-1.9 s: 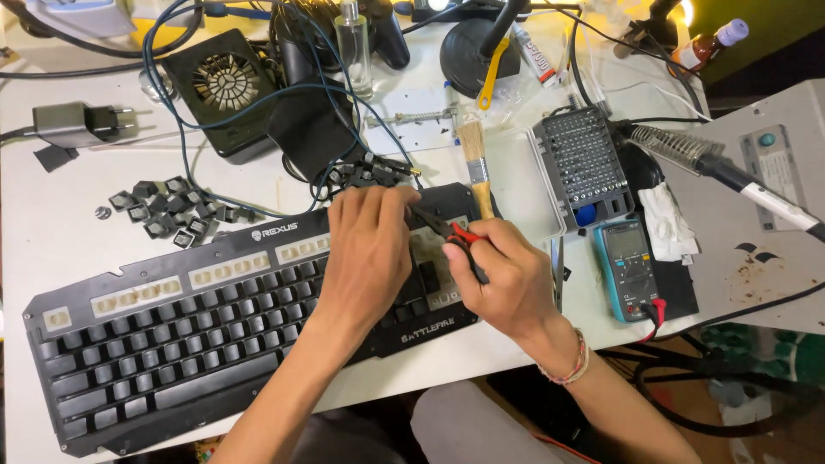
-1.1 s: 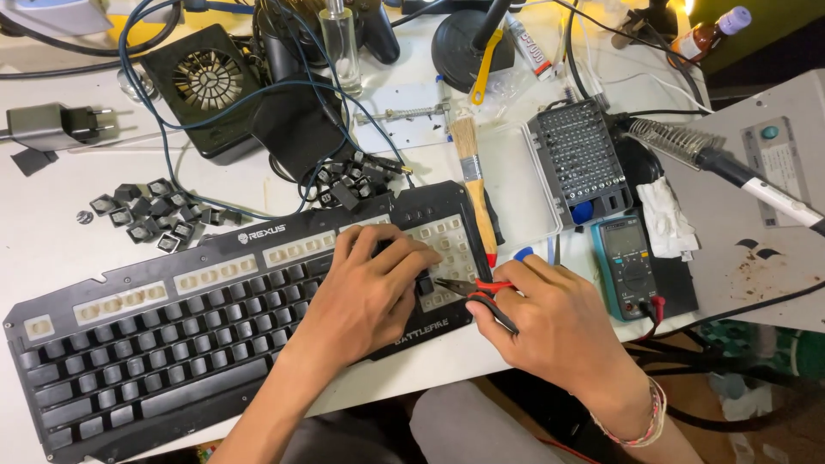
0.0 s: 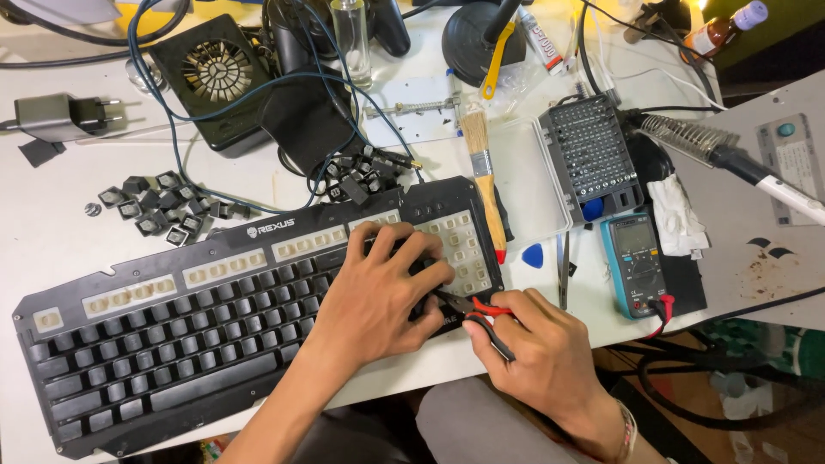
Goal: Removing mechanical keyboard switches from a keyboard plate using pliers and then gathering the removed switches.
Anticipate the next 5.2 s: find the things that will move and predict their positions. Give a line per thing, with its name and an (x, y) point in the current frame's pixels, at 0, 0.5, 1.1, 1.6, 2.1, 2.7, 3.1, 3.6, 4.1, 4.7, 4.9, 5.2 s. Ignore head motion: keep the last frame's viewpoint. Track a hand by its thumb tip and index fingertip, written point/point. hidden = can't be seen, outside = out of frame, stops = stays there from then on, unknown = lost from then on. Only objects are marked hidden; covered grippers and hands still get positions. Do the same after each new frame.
red and black pliers: (474, 313) (478, 317) (469, 300) (474, 290) (457, 252) (481, 286) (473, 292) (470, 294) (475, 273) (421, 269) (407, 291) (427, 291)
left hand: (434, 295)/(438, 277) (436, 294)/(438, 279) (426, 274)/(434, 267) (412, 285)/(419, 266) (381, 220)/(388, 202) (429, 271)/(432, 252) (428, 267)/(434, 258) (425, 267)/(430, 252) (415, 245)/(415, 221) (334, 331)/(322, 347) (329, 339)/(318, 329) (347, 335)/(327, 325)
right hand: (470, 321)/(498, 331) (470, 325)/(492, 335) (465, 312)/(476, 318) (471, 300)/(488, 312) (449, 255)/(473, 283) (470, 296)/(508, 305) (463, 299)/(496, 313) (464, 301)/(490, 316) (469, 281)/(493, 293) (434, 295)/(439, 305) (423, 324)/(424, 326) (433, 324)/(434, 318)

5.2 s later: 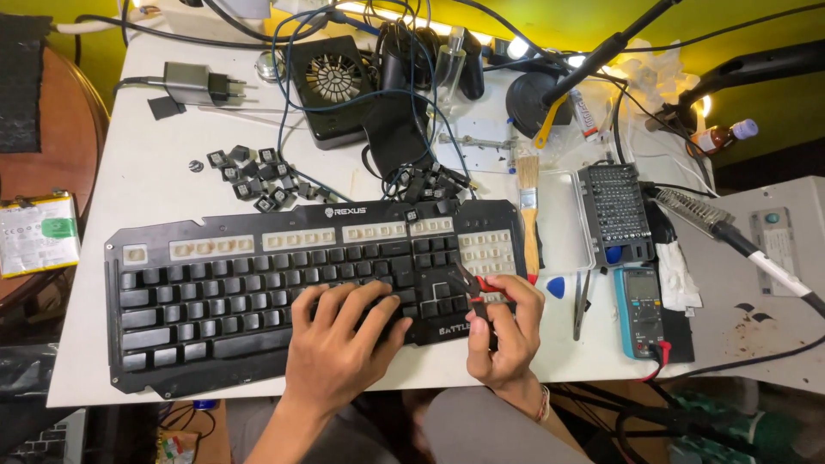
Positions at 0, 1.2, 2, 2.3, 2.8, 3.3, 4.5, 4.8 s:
red and black pliers: (476, 291) (502, 335) (486, 340) (487, 342) (489, 341) (480, 341) (489, 341) (487, 339)
left hand: (407, 315)/(391, 303) (461, 306)/(456, 292) (461, 301)/(456, 295) (467, 305)/(458, 293) (470, 305)/(458, 291) (456, 310)/(473, 286) (454, 304)/(466, 289) (461, 303)/(464, 290)
right hand: (482, 319)/(474, 319) (504, 343)/(516, 355) (483, 352)/(498, 362) (497, 354)/(504, 364) (495, 356)/(512, 374) (480, 346)/(490, 349) (494, 346)/(504, 358) (488, 344)/(499, 353)

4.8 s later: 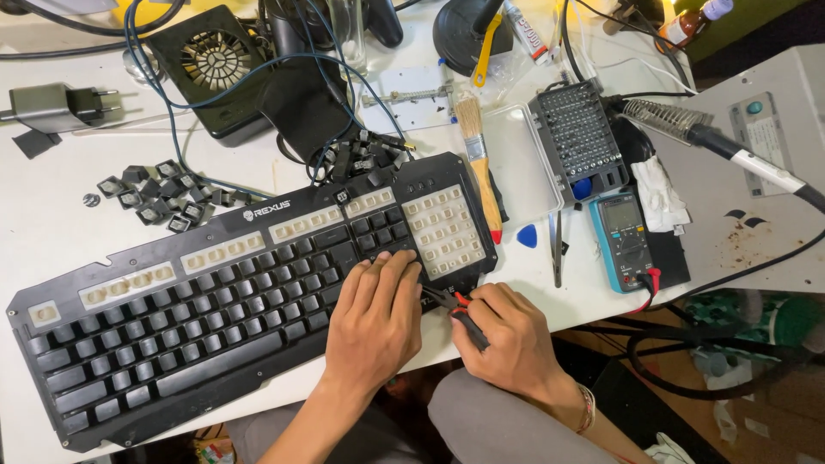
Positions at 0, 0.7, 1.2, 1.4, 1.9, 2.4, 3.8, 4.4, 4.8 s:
red and black pliers: (459, 309) (461, 306) (461, 307) (461, 306) (460, 305) (460, 303) (457, 306) (455, 268) (449, 255)
left hand: (412, 284)/(415, 268) (425, 282)/(417, 262) (428, 281)/(415, 267) (428, 279)/(415, 267) (406, 273)/(424, 256) (410, 269)/(416, 272) (431, 257)/(418, 270) (405, 223)/(390, 222) (378, 208)/(380, 187)
right hand: (461, 315)/(473, 321) (465, 308)/(476, 322) (459, 308)/(475, 322) (460, 307)/(475, 322) (463, 306)/(473, 318) (458, 313)/(480, 322) (457, 307)/(470, 318) (451, 274)/(475, 291) (444, 265)/(473, 285)

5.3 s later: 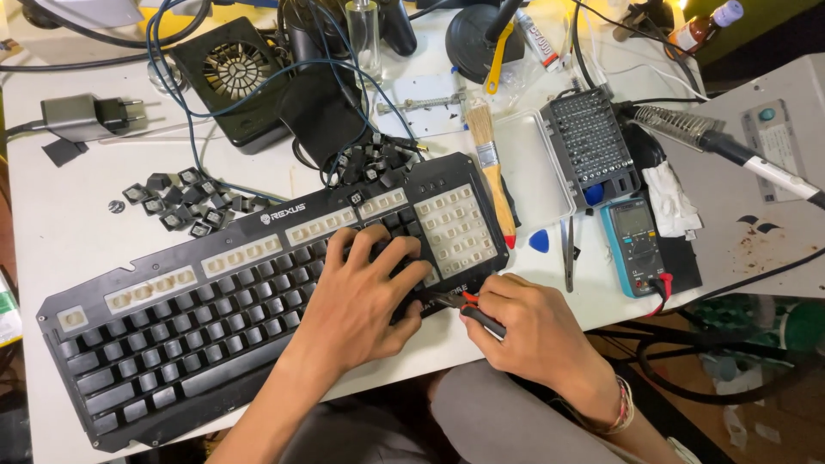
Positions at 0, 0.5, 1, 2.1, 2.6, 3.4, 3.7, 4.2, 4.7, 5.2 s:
red and black pliers: (468, 307) (466, 308) (462, 307) (459, 282) (457, 285) (479, 243) (465, 230) (478, 255) stops
bunch of black keycaps: (374, 164) (374, 164) (374, 164) (374, 164) (374, 164) (374, 164) (374, 164) (374, 164) (374, 164) (368, 182)
left hand: (417, 302)/(419, 273) (443, 273)/(424, 261) (435, 266)/(418, 268) (378, 208)/(373, 204) (386, 244)/(382, 227) (455, 256)/(479, 239) (578, 339)/(589, 260) (469, 206)/(491, 169) (409, 260)/(408, 224) (359, 218)/(349, 173)
right hand: (469, 317)/(495, 321) (466, 308)/(486, 325) (466, 309)/(480, 323) (453, 287)/(479, 308) (454, 294)/(478, 314) (474, 273)/(489, 270) (552, 274)/(511, 235) (623, 431)/(567, 270) (497, 240)/(489, 200) (388, 196)/(364, 152)

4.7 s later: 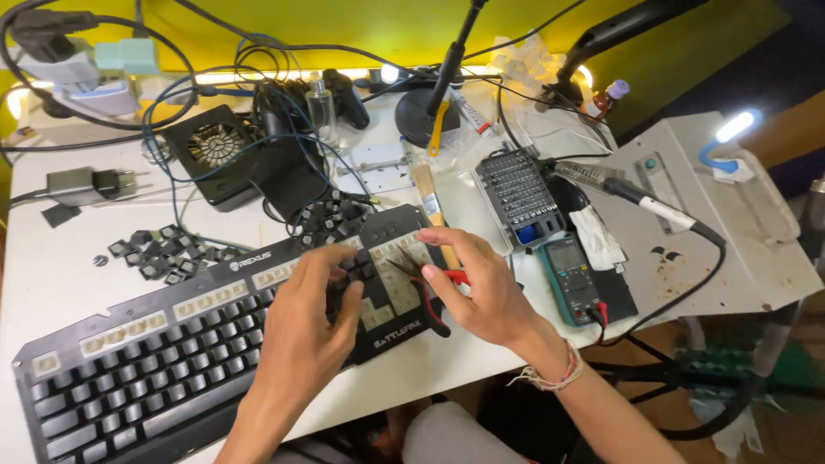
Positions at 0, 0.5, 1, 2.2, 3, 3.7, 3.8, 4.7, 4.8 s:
bunch of black keycaps: (329, 218) (326, 227) (337, 223) (313, 216) (290, 240) (249, 243) (251, 243) (286, 231) (277, 234)
blue USB cable: (347, 165) (347, 165) (347, 165) (347, 165) (347, 165) (347, 165) (347, 165) (318, 149) (324, 151)
left hand: (355, 288)/(355, 258) (319, 259)/(312, 221) (340, 248)/(311, 212) (291, 197)/(308, 199) (273, 217)/(289, 209) (224, 225)/(244, 219) (224, 223)/(245, 219) (265, 207)/(279, 206) (256, 211)/(270, 209)
right hand: (432, 269)/(424, 237) (342, 238)/(322, 203) (346, 232)/(333, 212) (324, 227)/(320, 207) (345, 204)/(325, 194) (318, 224)/(314, 205) (321, 219)/(315, 213) (322, 187)/(318, 171) (340, 203)/(332, 193)

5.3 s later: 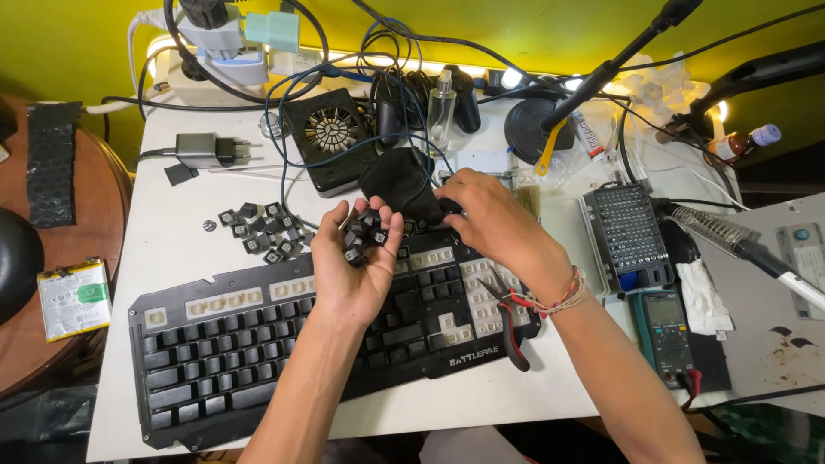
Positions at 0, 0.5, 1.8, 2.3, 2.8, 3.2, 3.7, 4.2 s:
bunch of black keycaps: (361, 233) (365, 234) (392, 236) (351, 245) (351, 247) (362, 247) (369, 244) (399, 252)
left hand: (347, 206)/(362, 207) (349, 206)/(367, 207) (375, 204)/(393, 207) (337, 216)/(349, 215) (336, 218)/(350, 217) (347, 215)/(363, 214) (353, 213)/(369, 213) (382, 216)/(395, 219)
right hand: (448, 217)/(440, 196) (451, 213)/(445, 204) (414, 225)/(404, 214) (420, 221)/(416, 205) (402, 228)/(406, 202) (424, 222)/(420, 220) (443, 214)/(435, 206) (401, 267)/(383, 251)

